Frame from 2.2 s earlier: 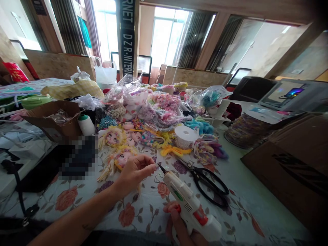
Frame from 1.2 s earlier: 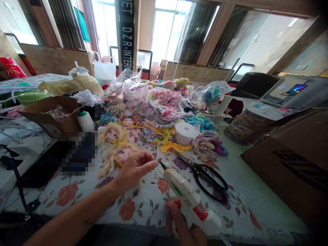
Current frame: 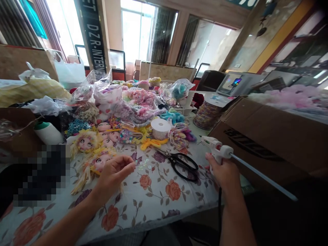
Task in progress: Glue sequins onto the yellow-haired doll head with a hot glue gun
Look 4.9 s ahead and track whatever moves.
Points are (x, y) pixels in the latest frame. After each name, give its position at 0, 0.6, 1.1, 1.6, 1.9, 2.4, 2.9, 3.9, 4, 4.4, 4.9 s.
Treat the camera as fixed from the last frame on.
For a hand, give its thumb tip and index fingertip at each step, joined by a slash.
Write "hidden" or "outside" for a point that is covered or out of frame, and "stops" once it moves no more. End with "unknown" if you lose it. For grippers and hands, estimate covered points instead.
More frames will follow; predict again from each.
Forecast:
white hot glue gun: (218, 149) (210, 143) stops
small iridescent sequin: hidden hidden (147, 166) (141, 166) (141, 164) (140, 166) (139, 166) stops
left hand: (135, 162)/(133, 166) (136, 162)/(134, 167) (138, 164)/(135, 168) (137, 163)/(137, 166) (138, 164)/(137, 166) (139, 166)/(138, 167) stops
right hand: (205, 154)/(206, 161) (212, 159)/(214, 156) (152, 163)/(149, 168) (140, 168)/(142, 166) (140, 168)/(143, 164) (140, 167)/(141, 167) (139, 168)/(140, 166) (139, 167)/(141, 168) (139, 167)/(141, 168) (139, 167)/(141, 168) (142, 165)/(139, 168)

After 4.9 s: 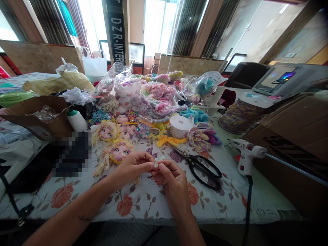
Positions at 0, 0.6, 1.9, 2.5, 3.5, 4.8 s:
white hot glue gun: (248, 151) (248, 151) (249, 152) (218, 176) (183, 190) (183, 190)
small iridescent sequin: (156, 165) (156, 165) (155, 163) (151, 158) stops
left hand: (157, 165)/(154, 165) (158, 165)/(156, 165) (157, 162)/(153, 165) (153, 156)/(151, 159) stops
right hand: (160, 163)/(157, 165) (159, 164)/(157, 167) (236, 160)/(240, 164) (199, 182)/(191, 176) (167, 193)/(166, 200) (168, 192)/(169, 200)

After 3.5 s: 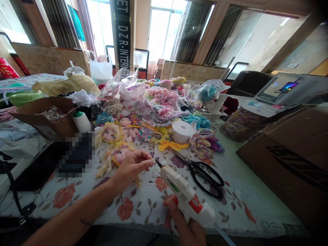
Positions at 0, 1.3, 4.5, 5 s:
white hot glue gun: (186, 196) (186, 196) hidden (188, 206)
small iridescent sequin: (154, 161) (154, 161) (151, 169) (150, 166)
left hand: (156, 161)/(152, 162) (155, 161)/(152, 162) (143, 171)/(158, 179) (141, 168)/(153, 178)

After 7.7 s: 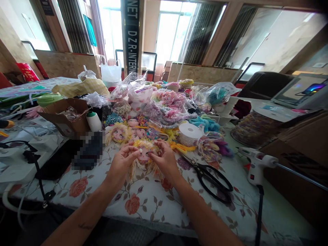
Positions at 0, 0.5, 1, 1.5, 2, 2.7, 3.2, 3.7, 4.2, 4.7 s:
yellow-haired doll head: (144, 153) (143, 153) (143, 152) (141, 153) (139, 152) (139, 149) stops
small iridescent sequin: (140, 151) (141, 152) (140, 154) (137, 154) (146, 163) (144, 162) (137, 156) (139, 157) hidden hidden
left hand: (141, 150)/(139, 153) (140, 152)/(139, 154) (140, 153)/(140, 155) (136, 154)/(136, 156) (145, 162)/(143, 166) (145, 161)/(143, 163) (137, 154)/(135, 158) (140, 156)/(138, 158) stops
right hand: (149, 152)/(153, 145) (145, 152)/(150, 144) (152, 155)/(151, 146) (149, 152)/(149, 147) (149, 152)/(148, 147) (145, 156)/(150, 150) (144, 155)/(148, 150) stops

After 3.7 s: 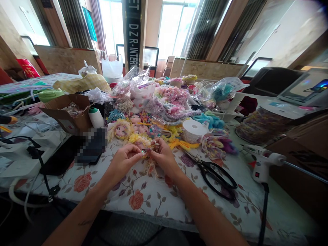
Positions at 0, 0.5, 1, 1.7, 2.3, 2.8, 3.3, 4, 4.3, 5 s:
left hand: (144, 152)/(141, 155) (144, 151)/(142, 155) (142, 151)/(142, 154) (140, 151)/(140, 155) (144, 151)/(144, 151) (143, 151)/(144, 153) (143, 151)/(144, 154) (144, 151)/(145, 154) (145, 151)/(146, 154) (137, 143)/(137, 141)

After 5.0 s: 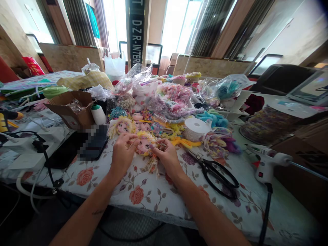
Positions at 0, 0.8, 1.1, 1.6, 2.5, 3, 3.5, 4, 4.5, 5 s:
left hand: (138, 139)/(139, 138) (140, 141)/(133, 130) (140, 141)/(133, 130) (148, 147)/(135, 128) stops

